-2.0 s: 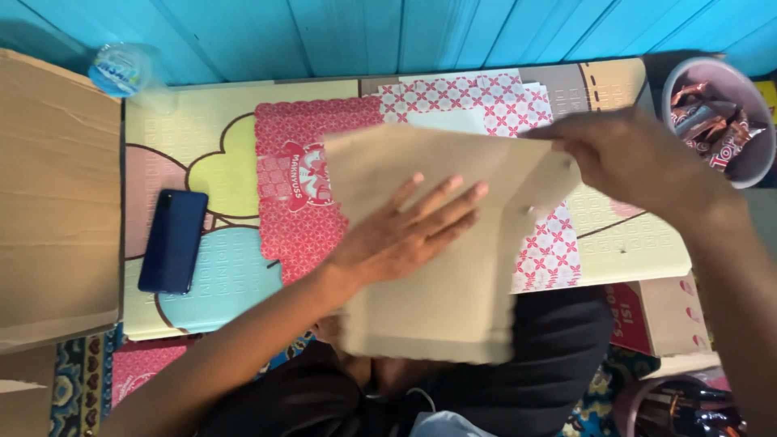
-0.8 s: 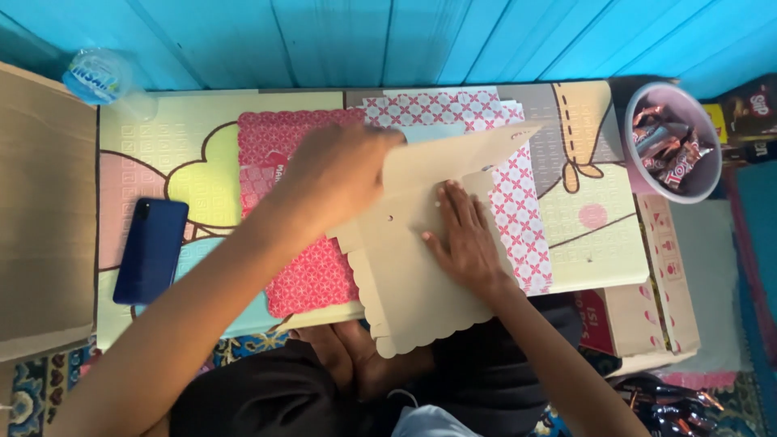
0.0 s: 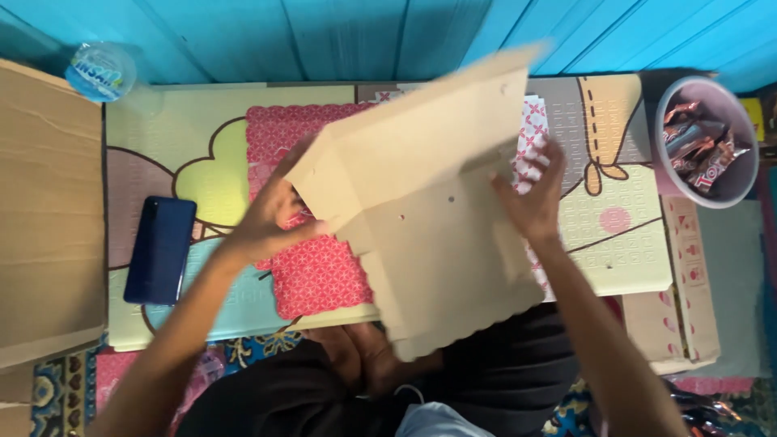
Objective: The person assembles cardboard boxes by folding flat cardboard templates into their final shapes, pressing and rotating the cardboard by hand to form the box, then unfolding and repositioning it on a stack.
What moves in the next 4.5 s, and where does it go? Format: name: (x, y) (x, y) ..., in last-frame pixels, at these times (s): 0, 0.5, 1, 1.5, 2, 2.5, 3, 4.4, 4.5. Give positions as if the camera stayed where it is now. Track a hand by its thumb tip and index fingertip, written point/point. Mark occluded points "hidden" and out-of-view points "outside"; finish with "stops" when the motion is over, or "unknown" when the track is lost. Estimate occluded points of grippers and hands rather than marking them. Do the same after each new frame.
cardboard box template with pink floral print and brown inside: (427, 209) (419, 193) (420, 198) (424, 205) (423, 202) (426, 212) (430, 208) (427, 222) (422, 220)
left hand: (328, 234)/(310, 135) (324, 166)/(283, 112) (335, 200)/(326, 162) (343, 193)/(338, 168) (348, 202)/(345, 181) (346, 204)/(346, 185) (343, 211)/(335, 185) (356, 224)/(334, 167) (353, 222)/(325, 158)
right hand: (490, 177)/(549, 140) (489, 161)/(497, 142) (488, 182)/(495, 145) (495, 187)/(505, 160) (497, 194)/(505, 163) (499, 198)/(509, 169) (508, 196)/(520, 165) (503, 198)/(514, 147) (499, 195)/(509, 146)

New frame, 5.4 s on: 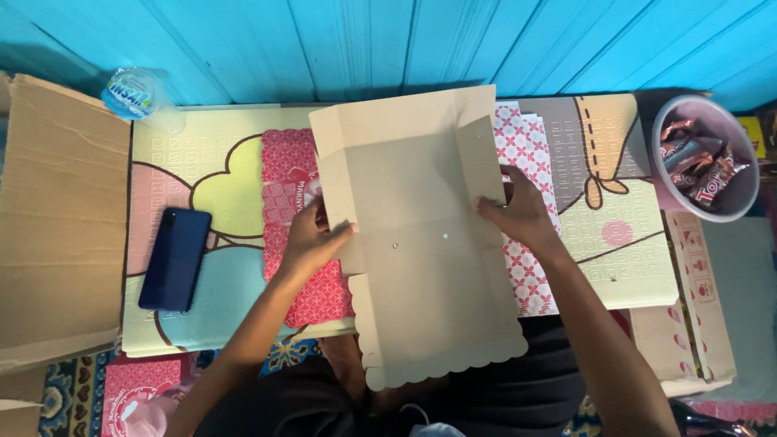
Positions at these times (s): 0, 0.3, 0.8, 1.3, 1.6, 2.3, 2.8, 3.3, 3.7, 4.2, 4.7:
cardboard box template with pink floral print and brown inside: (420, 233) (421, 228) (427, 257) (424, 251) (426, 253) (433, 259) (425, 254) (429, 239) (435, 254) (439, 263) (436, 270)
left hand: (358, 230)/(339, 201) (350, 227)/(339, 203) (355, 236)/(343, 227) (349, 235)/(339, 218) (355, 227)/(342, 202) (336, 240)/(338, 220) (347, 231)/(345, 216) (335, 226)/(334, 202) (362, 254)/(365, 228) (321, 259)/(362, 226) (412, 293)/(431, 250)
right hand: (475, 204)/(491, 172) (482, 199)/(485, 182) (472, 215)/(479, 198) (471, 212)/(481, 197) (476, 217)/(483, 197) (467, 210)/(482, 187) (470, 207)/(477, 183) (555, 176)/(569, 150) (457, 295)/(463, 242) (490, 310)/(439, 273) (476, 326)/(434, 282)

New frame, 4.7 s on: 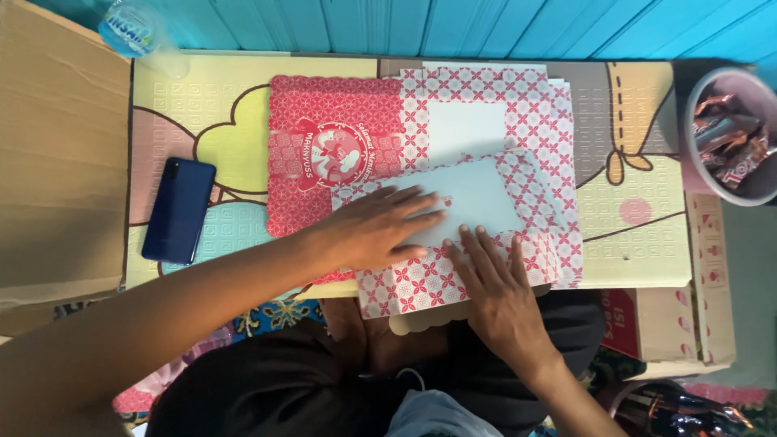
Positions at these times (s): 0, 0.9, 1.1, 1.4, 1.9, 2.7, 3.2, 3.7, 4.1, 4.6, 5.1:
left hand: (425, 255)/(447, 213) (464, 173)/(446, 184) (485, 161)/(457, 125) (483, 169)/(451, 110) (473, 172)/(439, 110) (454, 178)/(421, 111) (446, 178)/(409, 111) (436, 184)/(402, 108) (426, 185)/(388, 112) (419, 196)/(380, 115) (400, 208)/(366, 121)
right hand: (488, 291)/(449, 245) (490, 300)/(452, 262) (486, 302)/(449, 263) (489, 304)/(452, 261) (492, 304)/(452, 261) (483, 302)/(453, 259) (489, 300)/(453, 257) (484, 299)/(453, 257) (488, 299)/(451, 254) (485, 299)/(455, 253) (501, 300)/(460, 254)

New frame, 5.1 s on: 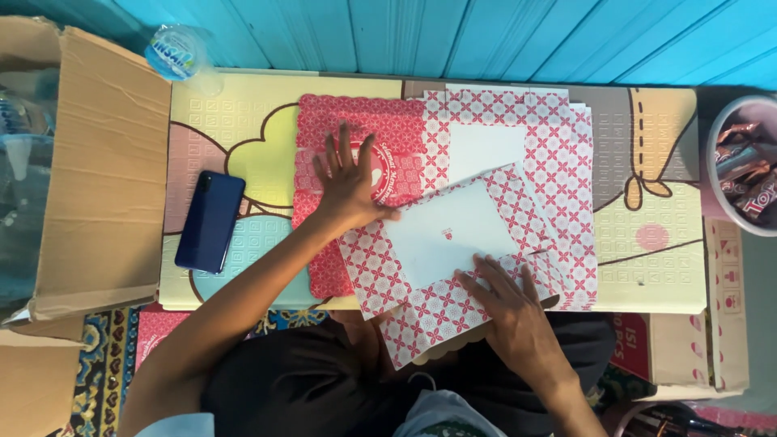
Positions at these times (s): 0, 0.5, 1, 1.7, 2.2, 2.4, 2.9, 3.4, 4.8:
cardboard box template with pink floral print and brown inside: (450, 256) (451, 253) (452, 253) (470, 243) (567, 202) (598, 182) (522, 228) (442, 248) (439, 245)
left hand: (402, 220)/(371, 133) (392, 220)/(359, 136) (393, 216)/(360, 137) (350, 183)/(353, 162) (416, 232)/(412, 194) (411, 229)/(400, 181) (395, 226)/(395, 191) (378, 242)/(418, 235) (389, 221)/(391, 221)
right hand: (500, 321)/(459, 274) (501, 316)/(460, 273) (504, 319)/(461, 274) (530, 293)/(513, 246) (735, 190)/(764, 176) (759, 182)/outside (623, 284)/(604, 233) (483, 320)/(470, 271) (494, 154)/(494, 201)

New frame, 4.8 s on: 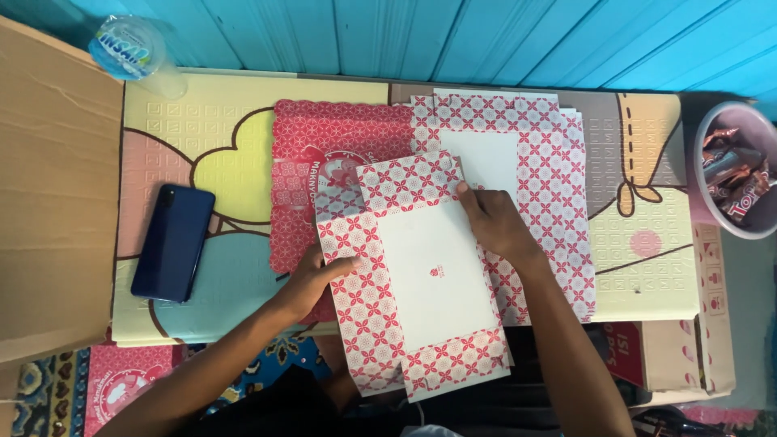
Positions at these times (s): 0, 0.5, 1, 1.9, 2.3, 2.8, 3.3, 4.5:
cardboard box template with pink floral print and brown inside: (415, 273) (409, 278) (405, 283) (397, 282) (396, 279) (395, 272) stops
left hand: (366, 255)/(368, 252) (369, 253)/(360, 262) (357, 254)/(349, 269) (354, 251)/(340, 271) (349, 252)/(339, 270) (342, 247)/(335, 260) (340, 242)/(332, 259) (344, 250)/(337, 270)
right hand: (466, 182)/(468, 225) (465, 200)/(474, 248) (464, 226)/(477, 273) (456, 257)/(474, 299) (459, 267)/(479, 302) (461, 285)/(482, 318) (459, 304)/(485, 334) (463, 256)/(480, 291)

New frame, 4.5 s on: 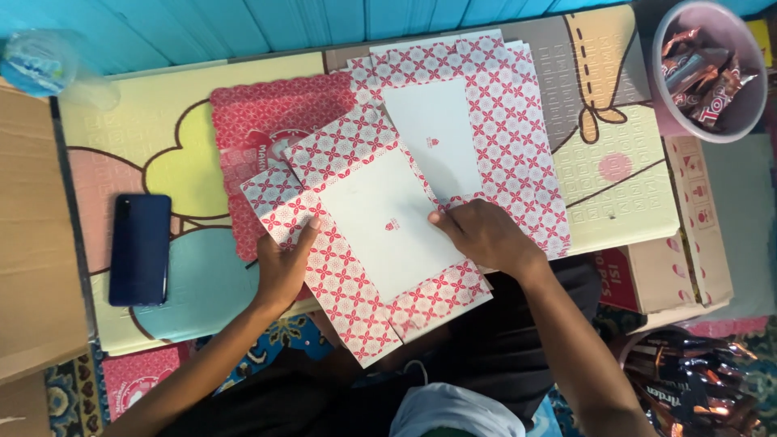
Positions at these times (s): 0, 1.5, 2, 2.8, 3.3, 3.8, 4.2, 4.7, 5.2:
cardboard box template with pink floral print and brown inside: (368, 233) (370, 238) (366, 239) (416, 222) (426, 230) (423, 240) (409, 243) (414, 263) (416, 218)
left hand: (316, 224)/(314, 245) (320, 236)/(314, 262) (307, 235)/(299, 262) (401, 267)/(399, 226) (384, 248)/(373, 230) (307, 207)/(267, 164) (268, 204)/(232, 164) (255, 165)/(296, 127) (342, 68)/(373, 69)
right hand: (435, 208)/(460, 241) (386, 136)/(417, 175) (412, 262)/(406, 238) (506, 253)/(534, 201) (607, 262)/(559, 239) (552, 281)/(544, 256) (538, 291)/(522, 276) (489, 338)/(477, 323) (438, 346)/(439, 298)

